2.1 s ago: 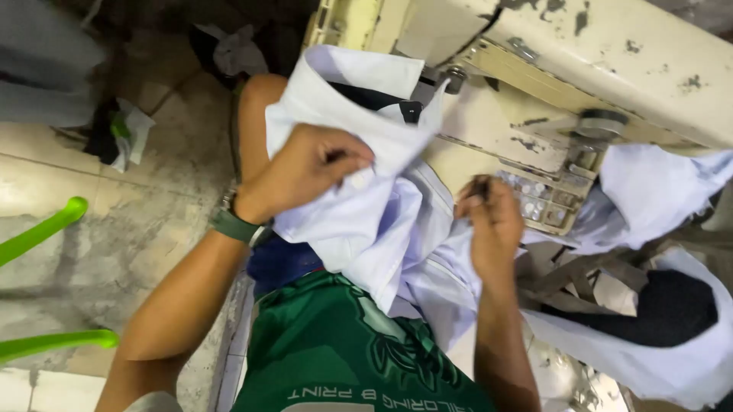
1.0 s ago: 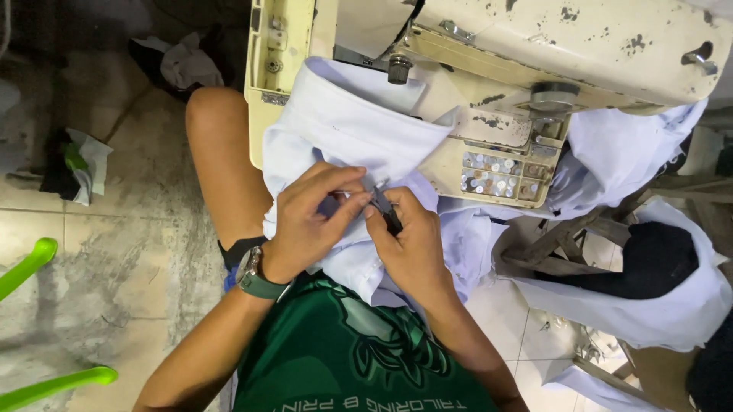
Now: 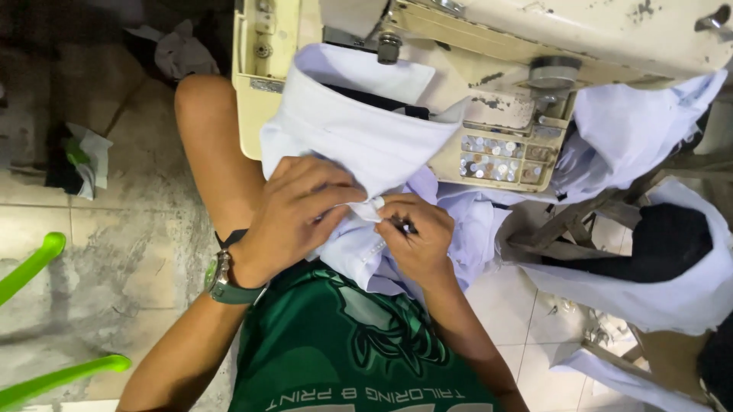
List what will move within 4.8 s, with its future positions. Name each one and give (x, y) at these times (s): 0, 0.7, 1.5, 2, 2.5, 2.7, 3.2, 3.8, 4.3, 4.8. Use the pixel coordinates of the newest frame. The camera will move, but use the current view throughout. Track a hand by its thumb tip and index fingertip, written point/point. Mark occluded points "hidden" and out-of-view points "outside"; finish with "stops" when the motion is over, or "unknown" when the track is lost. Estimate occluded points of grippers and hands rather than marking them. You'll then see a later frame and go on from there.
white collared shirt: (366, 177) (361, 184) (366, 182) (317, 229) stops
black thread snips: (403, 225) (406, 226) (395, 223) (419, 134) (419, 134) (419, 134) (419, 134) (419, 134) (406, 96) (345, 87)
left hand: (352, 199)/(363, 199) (349, 210)/(347, 234) (356, 212)/(354, 235) (174, 290)/(180, 266) unknown
right hand: (377, 209)/(382, 214) (394, 225)/(391, 221) (381, 222)/(385, 229) (469, 163)/(474, 142) (710, 3)/outside (706, 15)/outside outside (554, 143)/(546, 139) (408, 103)/(417, 90) (339, 90)/(346, 70)

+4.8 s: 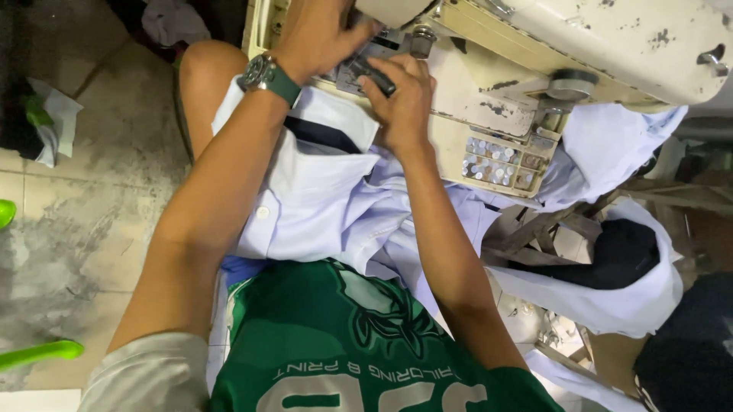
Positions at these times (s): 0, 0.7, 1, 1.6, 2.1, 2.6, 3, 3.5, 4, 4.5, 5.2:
black thread snips: (373, 76) (391, 134) (404, 144) (405, 142) (424, 127) (424, 109) (430, 104) (430, 107) (433, 109) (435, 114) (437, 105)
grey metal cover plate: (353, 76) (353, 76) (353, 76) (353, 76) (353, 76) (377, 76) (363, 99) (371, 92) (361, 112) (377, 84) (384, 71)
right hand: (361, 78)/(370, 59) (387, 145)/(393, 130) (398, 154)/(408, 143) (398, 153)/(407, 141) (416, 137)/(427, 123) (421, 124)/(427, 117) (425, 119)/(437, 107) (425, 119)/(437, 109) (426, 124)/(441, 114) (427, 128)/(441, 118) (426, 122)/(444, 112)

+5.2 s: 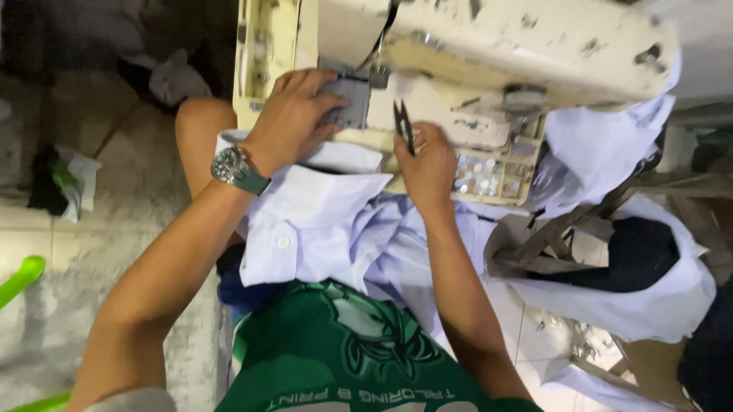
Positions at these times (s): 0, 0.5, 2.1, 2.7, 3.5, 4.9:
white collared shirt: (349, 235) (334, 218) (279, 186) (276, 186) (273, 188) (274, 232)
left hand: (339, 133)/(344, 113) (273, 196)/(274, 189) (165, 99)/(142, 60) (172, 120)/(158, 90) (170, 128)/(157, 97) (240, 230)/(241, 207)
right hand: (398, 143)/(413, 131) (384, 181)/(369, 177) (338, 222)/(353, 235) (334, 226)/(337, 235) (333, 227)/(343, 238) (290, 221)/(269, 217)

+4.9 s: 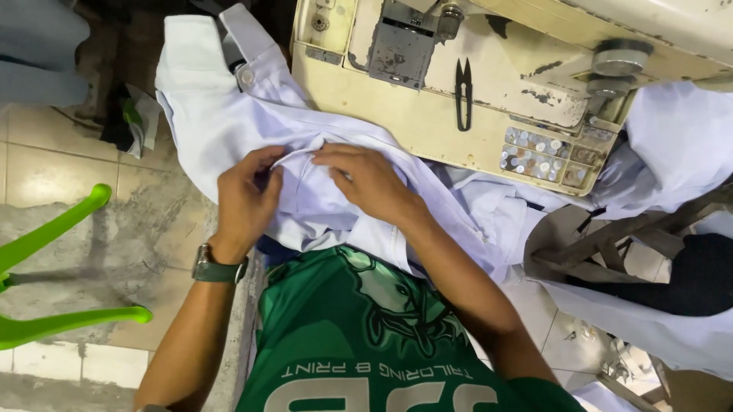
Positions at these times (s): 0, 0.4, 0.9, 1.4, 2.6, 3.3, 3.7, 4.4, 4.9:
white collared shirt: (315, 177) (298, 162) (331, 136) (333, 152) (356, 158) (352, 165) (357, 168) (357, 175) (361, 174)
left hand: (282, 172)/(286, 150) (245, 141)/(245, 130) (216, 348)/(220, 217) (200, 101)/(223, 63) (379, 57)/(351, 65) (337, 122)/(358, 98) (356, 97)/(337, 104) (352, 120)/(384, 116) (322, 128)/(360, 136)
right hand: (331, 170)/(311, 163) (295, 217)/(295, 211) outside/(157, 308) (241, 168)/(178, 164) (412, 50)/(420, 49) (438, 133)/(436, 94) (456, 98)/(454, 101) (429, 148)/(430, 129) (432, 128)/(442, 73)

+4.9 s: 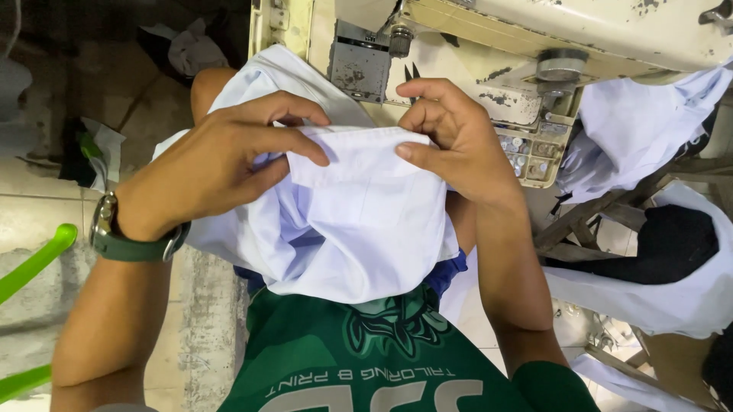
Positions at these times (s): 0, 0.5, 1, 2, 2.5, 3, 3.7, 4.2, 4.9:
white collared shirt: (332, 200) (331, 194) (322, 187) (329, 189) (327, 170) (326, 173) (341, 157) stops
small white button: hidden hidden hidden hidden hidden hidden hidden (508, 146) (531, 144)
left hand: (288, 161)/(326, 165) (306, 124)/(316, 116) (289, 80)/(279, 97) (357, 105)/(355, 93) (348, 54)/(358, 58) (358, 50)/(361, 49) (357, 37)/(322, 51) (357, 38)/(319, 55) (356, 41)/(314, 55)
right hand: (397, 148)/(400, 94) (388, 127)/(396, 83) (338, 136)/(341, 107) (381, 85)/(387, 75) (384, 46)/(394, 63) (373, 90)/(380, 59) (497, 129)/(498, 120) (509, 157)/(510, 148) (537, 145)/(536, 140)

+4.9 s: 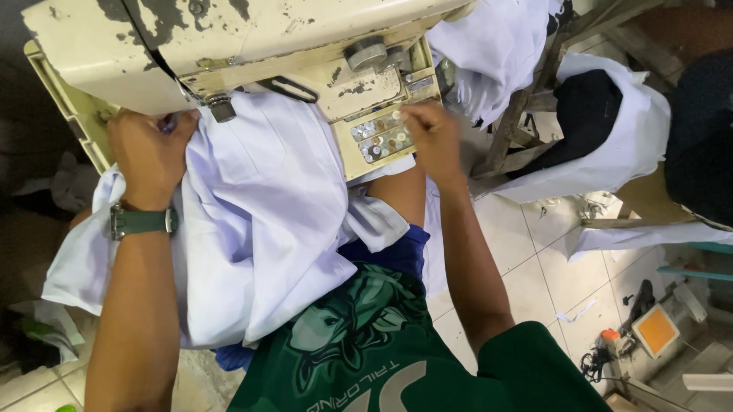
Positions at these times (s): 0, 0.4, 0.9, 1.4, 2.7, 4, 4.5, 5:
white collared shirt: (246, 223) (257, 219) (238, 234) stops
small white button: (397, 116) (329, 125) (202, 113) (205, 114) (218, 126) hidden (224, 127) (225, 131)
left hand: (192, 113)/(158, 151) (205, 119)/(188, 116) (187, 118)/(178, 129) (176, 114)/(185, 113) (205, 148)/(182, 105) (200, 139)/(215, 129) (205, 140)/(208, 134) (214, 136)/(200, 123)
right hand: (402, 113)/(399, 109) (336, 127)/(334, 120) (206, 111)/(209, 112) (211, 112)/(211, 111) (217, 123)/(227, 133) (233, 109)/(241, 109) (232, 129)/(231, 125) (232, 132)/(228, 130)

